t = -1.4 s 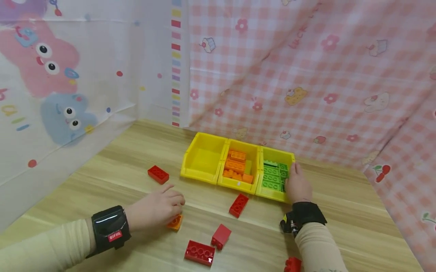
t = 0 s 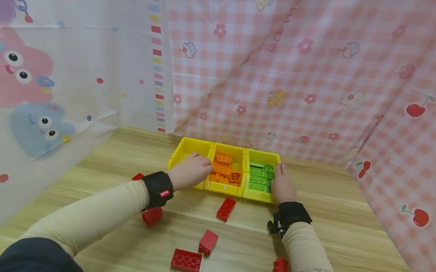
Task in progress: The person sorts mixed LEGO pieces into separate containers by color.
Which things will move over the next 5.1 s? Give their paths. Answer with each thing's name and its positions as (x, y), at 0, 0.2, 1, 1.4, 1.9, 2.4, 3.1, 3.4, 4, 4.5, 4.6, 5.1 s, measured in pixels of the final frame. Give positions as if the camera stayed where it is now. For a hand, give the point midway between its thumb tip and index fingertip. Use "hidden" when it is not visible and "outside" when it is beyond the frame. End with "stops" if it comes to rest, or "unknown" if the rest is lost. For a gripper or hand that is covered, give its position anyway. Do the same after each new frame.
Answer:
tall red brick: (153, 216) (153, 216) (153, 214) (181, 179) (184, 173) (182, 173) stops
tall red brick: (208, 242) (208, 242) (208, 242) (208, 242) (208, 242) (208, 242) (208, 242) (212, 243) (202, 209) (193, 166) (197, 167) (196, 173)
left hand: (208, 171) (181, 179) (156, 211) (182, 179) (186, 170) (185, 174) (207, 227) (208, 242) (201, 205) (192, 166) (195, 167) (196, 172)

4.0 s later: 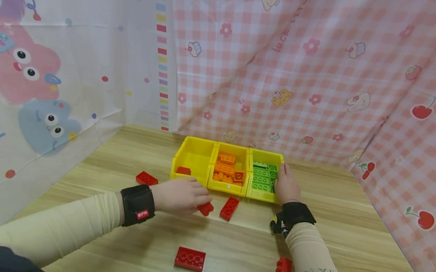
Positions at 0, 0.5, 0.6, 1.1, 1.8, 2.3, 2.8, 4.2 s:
tall red brick: (205, 208) (196, 165) (200, 166) (199, 172) (199, 174) (195, 173) stops
wide red brick: (190, 258) (190, 258) (190, 258) (190, 258) (190, 258) (190, 258) (193, 261) (193, 166)
left hand: (204, 203) (195, 164) (198, 166) (199, 171) (198, 172) (194, 173) (197, 250) (192, 164)

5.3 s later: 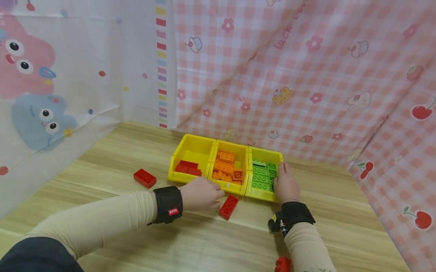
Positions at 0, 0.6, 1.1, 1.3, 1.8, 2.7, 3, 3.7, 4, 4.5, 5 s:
flat red 2x4 brick: (228, 207) (234, 211) (195, 162) (197, 155) (194, 161) (191, 159) stops
red sloped brick: (283, 264) (283, 264) (283, 264) (283, 264) (283, 264) (283, 264) (283, 264) (248, 242) (204, 164) stops
left hand: (218, 198) (235, 206) (197, 159) (197, 151) (196, 155) (222, 187) (270, 252) (241, 234) (204, 170) (200, 159) (201, 160)

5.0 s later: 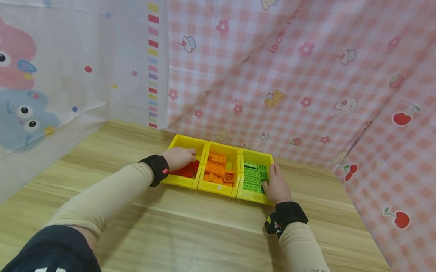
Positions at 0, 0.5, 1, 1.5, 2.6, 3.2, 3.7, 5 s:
red 2x4 brick: hidden hidden (135, 182) (137, 163) (186, 158) (182, 155) (182, 155) hidden
left hand: (193, 161) (187, 160) (140, 175) (139, 162) (183, 154) (212, 166) (266, 228) (177, 166)

